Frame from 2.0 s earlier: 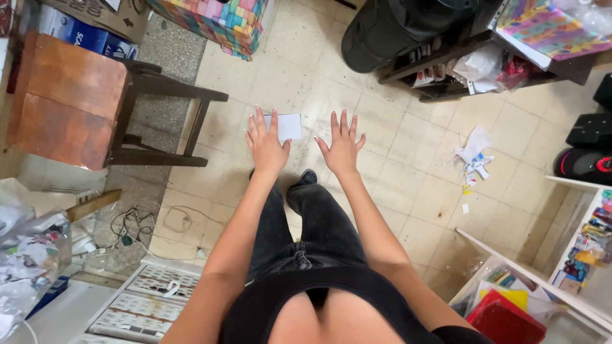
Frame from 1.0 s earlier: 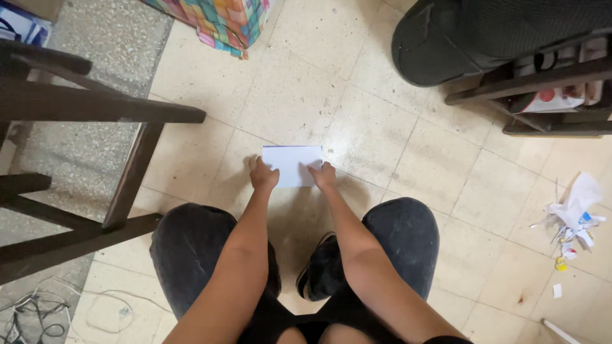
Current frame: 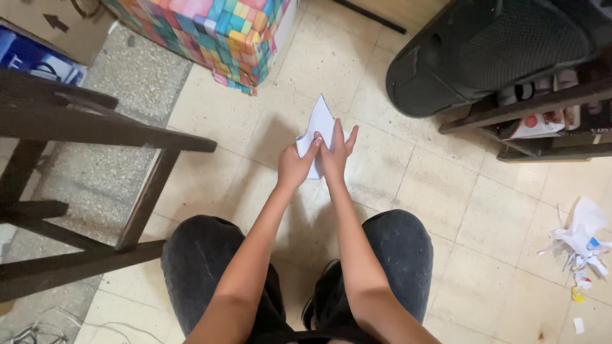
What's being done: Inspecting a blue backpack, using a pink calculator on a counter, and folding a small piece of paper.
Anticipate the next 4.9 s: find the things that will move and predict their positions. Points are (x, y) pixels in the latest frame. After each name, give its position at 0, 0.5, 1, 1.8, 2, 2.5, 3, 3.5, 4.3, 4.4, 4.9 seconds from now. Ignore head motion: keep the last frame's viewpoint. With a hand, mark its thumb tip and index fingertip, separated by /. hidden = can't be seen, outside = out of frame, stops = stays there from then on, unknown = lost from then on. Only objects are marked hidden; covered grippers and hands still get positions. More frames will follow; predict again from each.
small white sheet of paper: (317, 132) (348, 159) (351, 227) (263, 314) hidden hidden hidden hidden hidden hidden hidden
left hand: (323, 140)/(314, 156) (336, 157)/(329, 170) (330, 170)/(329, 154) (238, 211)/(257, 211) (204, 277)/(224, 252) unknown
right hand: (317, 132)/(340, 119) (329, 143)/(346, 120) (365, 191)/(342, 181) (257, 202)/(246, 183) (204, 240)/(201, 207) unknown

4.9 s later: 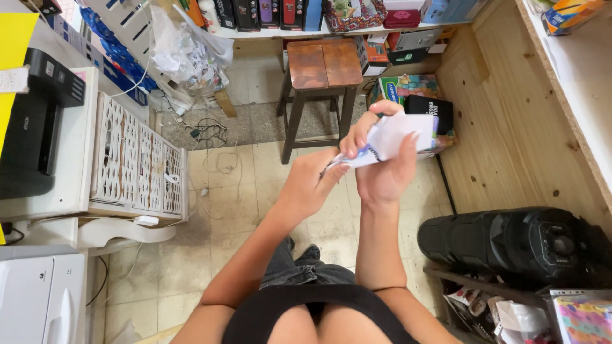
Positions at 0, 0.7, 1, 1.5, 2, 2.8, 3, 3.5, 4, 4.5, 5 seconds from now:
small white sheet of paper: (384, 139) (385, 142) (392, 152) (372, 164) (340, 184) (339, 183) (325, 172) (322, 193) (321, 205) (314, 179) (316, 175)
left hand: (346, 164)/(342, 170) (351, 148)/(350, 167) (357, 154)/(349, 159) (352, 147)/(342, 167) (297, 192)/(294, 168) (345, 177)/(349, 192) (336, 177)/(325, 154) (310, 170)/(325, 159) (330, 197)/(336, 210) (337, 168)/(338, 137) (292, 177)/(314, 220)
right hand: (423, 133)/(378, 112) (392, 131)/(422, 105) (416, 132)/(426, 115) (443, 146)/(409, 168) (422, 159)/(380, 179) (306, 204)/(309, 174) (307, 186)/(320, 184) (309, 176)/(315, 172) (302, 192)/(315, 195) (299, 188)/(304, 182) (299, 197)/(317, 212)

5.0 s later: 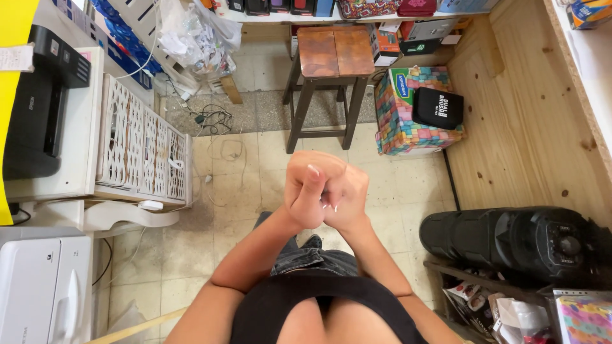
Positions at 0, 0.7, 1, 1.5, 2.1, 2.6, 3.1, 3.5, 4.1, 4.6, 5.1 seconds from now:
small white sheet of paper: (332, 163) (335, 158) (329, 182) (327, 191) (335, 181) (328, 179) (323, 190) (294, 137) (130, 27) outside outside
left hand: (312, 163)/(331, 209) (351, 148)/(356, 140) (320, 146)/(341, 177) (310, 148)/(318, 202) (362, 164)/(361, 196) (305, 160)/(342, 152) (311, 166)/(343, 208) (290, 94)/(314, 131) outside outside (159, 28)/(156, 18)
right hand: (311, 185)/(329, 201) (317, 170)/(328, 179) (314, 177)/(328, 187) (301, 186)/(321, 186) (333, 174)/(330, 172) (322, 173)/(320, 166) (305, 189)/(327, 191) (287, 138)/(309, 151) (152, 48)/(133, 33) outside outside

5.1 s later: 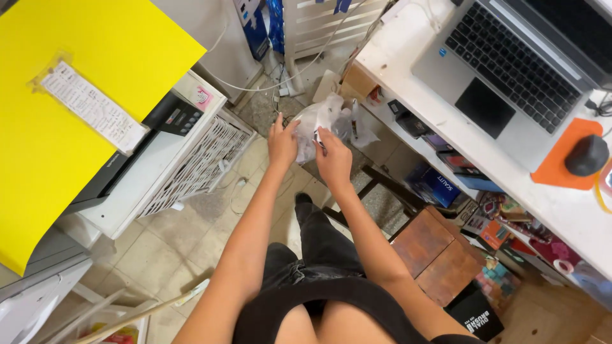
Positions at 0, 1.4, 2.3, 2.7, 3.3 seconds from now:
left hand: (292, 135)/(298, 121) (290, 129)/(294, 114) (279, 154)/(271, 133) (196, 233)/(168, 214) outside
right hand: (314, 142)/(318, 129) (296, 154)/(291, 138) (286, 171)/(289, 138) (204, 239)/(189, 194) outside

